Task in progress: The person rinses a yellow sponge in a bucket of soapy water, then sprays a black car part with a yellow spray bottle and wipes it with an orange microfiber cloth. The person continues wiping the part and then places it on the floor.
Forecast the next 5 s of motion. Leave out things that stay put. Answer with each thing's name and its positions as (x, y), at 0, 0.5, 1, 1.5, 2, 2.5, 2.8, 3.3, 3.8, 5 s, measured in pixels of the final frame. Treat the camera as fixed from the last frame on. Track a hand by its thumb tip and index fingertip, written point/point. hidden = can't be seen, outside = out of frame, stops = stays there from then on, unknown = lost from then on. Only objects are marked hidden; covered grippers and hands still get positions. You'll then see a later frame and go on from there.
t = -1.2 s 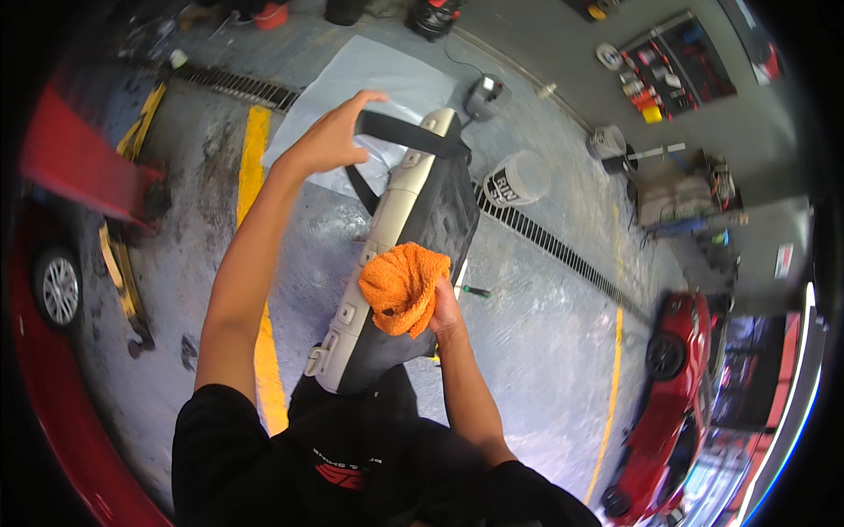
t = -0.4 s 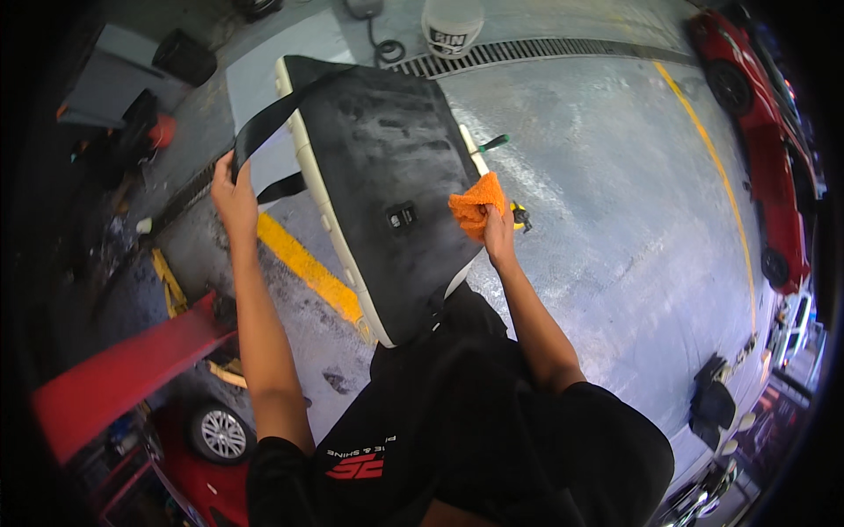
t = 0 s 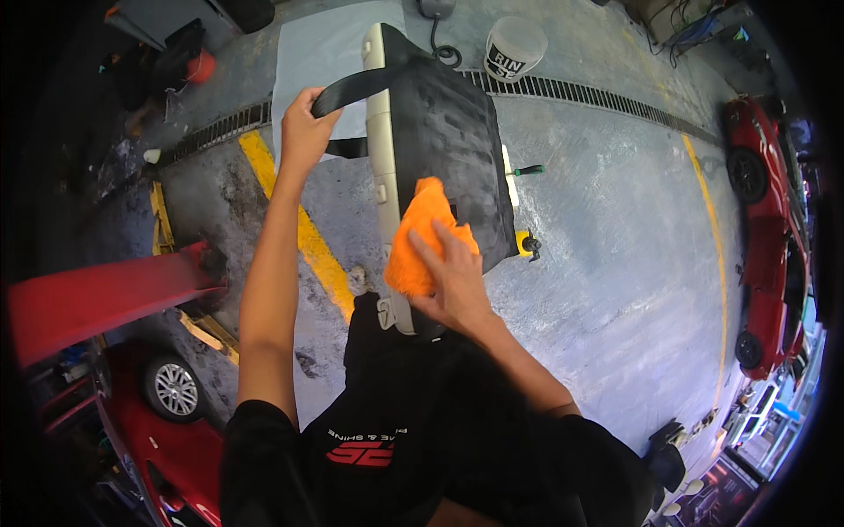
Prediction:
orange microfiber cloth: (425, 237) (413, 250) stops
black seat belt strap: (346, 91) (351, 107) (391, 76) (199, 46) (241, 129) (288, 167) (310, 151) (350, 183) (358, 160) (351, 165)
left hand: (338, 103)/(329, 91) (342, 132)/(331, 108) (337, 182)/(332, 161) (162, 2)/outside (160, 90)/(167, 87) (251, 136)/(257, 138) (304, 133)/(303, 126) (376, 167)/(378, 175) (350, 161)/(344, 170) (319, 180)/(313, 182)
right hand: (418, 288)/(419, 231) (412, 126)/(391, 135) outside (206, 91)/(203, 80) (310, 161)/(310, 140) (299, 174)/(303, 157) (295, 158)/(294, 151) (347, 139)/(382, 122) (384, 147)/(417, 140) (398, 151)/(432, 143)

